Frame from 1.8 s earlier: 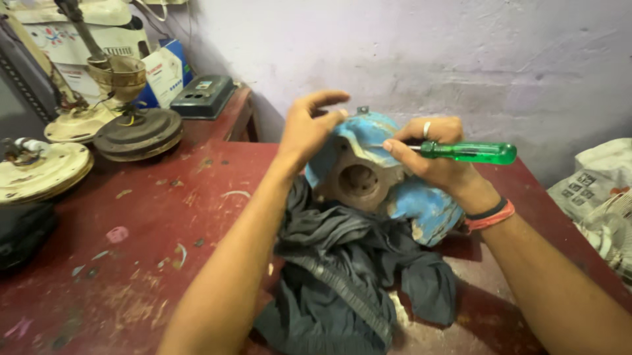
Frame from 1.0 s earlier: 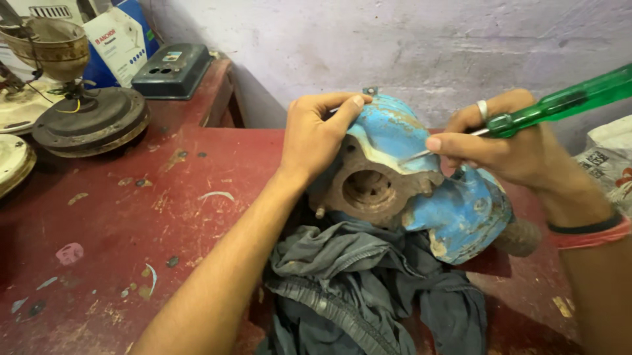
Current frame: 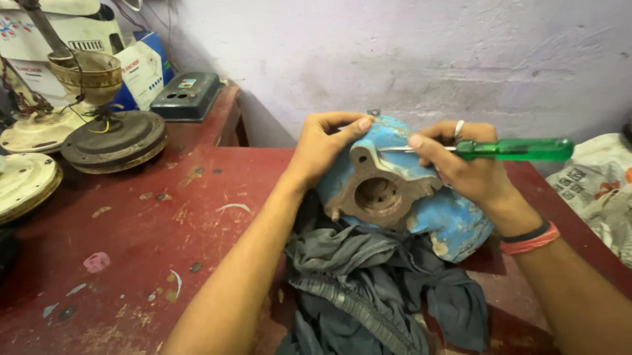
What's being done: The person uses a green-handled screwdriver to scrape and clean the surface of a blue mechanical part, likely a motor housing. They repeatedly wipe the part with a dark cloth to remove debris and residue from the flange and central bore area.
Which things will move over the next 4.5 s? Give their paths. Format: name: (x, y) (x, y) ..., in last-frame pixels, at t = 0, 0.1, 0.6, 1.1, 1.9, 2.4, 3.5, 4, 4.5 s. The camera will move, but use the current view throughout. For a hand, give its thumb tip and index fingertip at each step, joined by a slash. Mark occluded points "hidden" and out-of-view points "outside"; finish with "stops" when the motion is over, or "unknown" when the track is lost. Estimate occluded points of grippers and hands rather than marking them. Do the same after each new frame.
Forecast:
green-handled screwdriver: (474, 150) (488, 154) (507, 258) (536, 235) (529, 217) (538, 231) (460, 141) (483, 103) (452, 118)
dark grey cloth: (375, 288) (375, 288) (375, 288) (375, 288) (375, 288) (380, 300) (377, 298) (375, 288) (375, 288)
left hand: (367, 123)/(371, 121) (364, 124)/(369, 122) (360, 127)/(365, 120) (359, 131)/(376, 122) (371, 147)/(362, 129) (352, 331)/(340, 303) (360, 292)/(356, 303) (332, 166)/(343, 134) (362, 156)/(378, 133)
right hand: (416, 141)/(415, 145) (427, 135)/(419, 136) (471, 202)/(472, 197) (504, 185)/(494, 176) (508, 172)/(505, 177) (512, 183)/(502, 172) (416, 169)/(415, 157) (427, 127)/(429, 113) (411, 141)/(416, 132)

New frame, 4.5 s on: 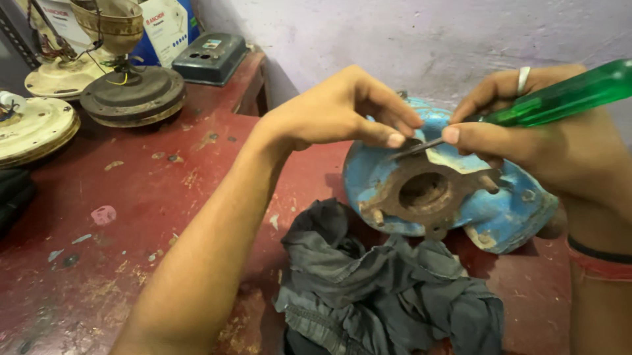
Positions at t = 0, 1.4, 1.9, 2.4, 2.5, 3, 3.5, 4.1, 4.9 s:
green-handled screwdriver: (509, 116) (417, 119) (424, 121) (440, 113) (420, 118) (434, 118) (438, 123) (440, 125) (423, 71)
blue metal motor housing: (436, 179) (434, 177) (434, 179) (433, 179) (432, 179) (435, 180) (434, 182) (438, 183) (457, 180)
left hand: (396, 145)/(417, 123) (383, 142)/(407, 110) (383, 145)/(408, 112) (383, 145)/(408, 112) (383, 145)/(408, 112) (383, 147)/(411, 111) (386, 148)/(414, 112) (391, 149)/(418, 114) (438, 107)/(440, 70)
right hand: (454, 137)/(461, 128) (417, 120)/(458, 21) (424, 125)/(454, 44) (423, 115)/(470, 49) (422, 120)/(470, 53) (419, 118)/(458, 50) (431, 118)/(462, 49) (429, 121)/(466, 47) (507, 77)/outside

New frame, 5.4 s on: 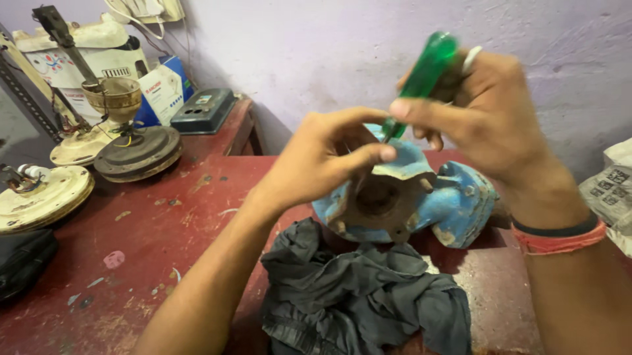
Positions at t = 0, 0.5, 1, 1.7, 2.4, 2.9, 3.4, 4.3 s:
green-handled screwdriver: (401, 118) (448, 92) (458, 194) (414, 199) (406, 208) (422, 201) (425, 192) (427, 214)
blue metal motor housing: (395, 187) (390, 187) (388, 187) (383, 185) stops
left hand: (390, 155)/(395, 121) (364, 160)/(365, 142) (348, 154)/(356, 147) (333, 141)/(343, 135) stops
right hand: (396, 103)/(399, 96) (454, 77)/(458, 56) (448, 204)/(451, 197) (415, 216)/(405, 198) (405, 226)/(400, 215) (413, 221)/(405, 209) (424, 204)/(416, 194) (428, 233)/(416, 222)

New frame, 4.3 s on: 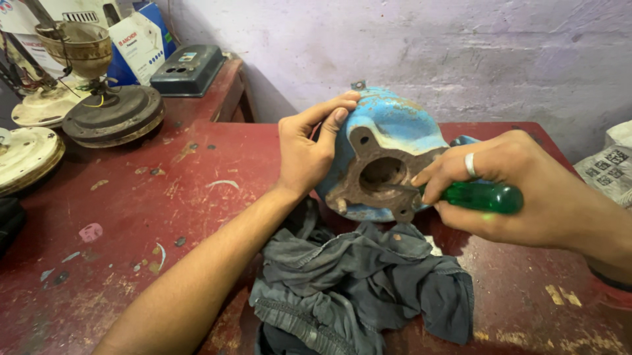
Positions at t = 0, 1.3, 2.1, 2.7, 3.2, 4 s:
green-handled screwdriver: (442, 192) (433, 187) (421, 218) (410, 216) (405, 214) (418, 216)
blue metal motor housing: (391, 161) (393, 155) (381, 161) (377, 156) (375, 157) (374, 163)
left hand: (343, 109)/(352, 102) (349, 107)/(351, 97) (322, 97)/(322, 101) (308, 101)/(313, 126) (309, 102)/(317, 123) (307, 105)/(320, 121)
right hand: (442, 213)/(430, 201) (437, 212)/(427, 196) (427, 244)/(417, 223) (417, 238)/(413, 224) (416, 225)/(414, 224) (435, 228)/(434, 226)

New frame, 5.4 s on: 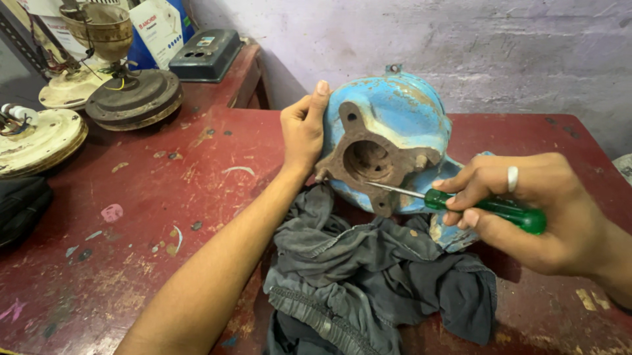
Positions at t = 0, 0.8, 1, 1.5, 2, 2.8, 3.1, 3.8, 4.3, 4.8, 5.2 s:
green-handled screwdriver: (444, 201) (438, 202) (438, 204) (449, 201) (445, 200) (437, 200) (438, 200) (443, 203) (442, 197) (434, 199) (424, 201)
left hand: (322, 88)/(336, 106) (323, 86)/(335, 111) (325, 88)/(337, 109) (323, 88)/(338, 104) (324, 87)/(338, 102) (324, 87)/(339, 105) (323, 87)/(339, 105) (324, 89)/(339, 98) (323, 88)/(338, 99) (349, 87)/(358, 83) (356, 87)/(357, 74)
right hand: (470, 219)/(460, 215) (463, 219)/(453, 217) (465, 218)/(458, 215) (464, 213)/(453, 209) (472, 215)/(461, 214) (461, 214)/(449, 212) (469, 212)/(459, 214) (462, 217)/(453, 215) (464, 216)/(456, 211) (447, 216)/(441, 191) (437, 214)/(421, 191)

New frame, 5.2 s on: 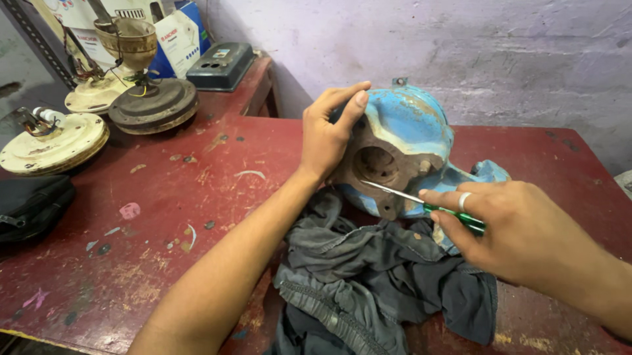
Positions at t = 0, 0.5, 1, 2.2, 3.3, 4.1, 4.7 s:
left hand: (363, 96)/(364, 84) (354, 92)/(362, 90) stops
right hand: (442, 219)/(426, 196) (442, 234)/(420, 202) (440, 231)/(424, 200) (445, 231)/(428, 199) (439, 232)/(422, 200) (434, 227)/(419, 196) (430, 229)/(420, 199)

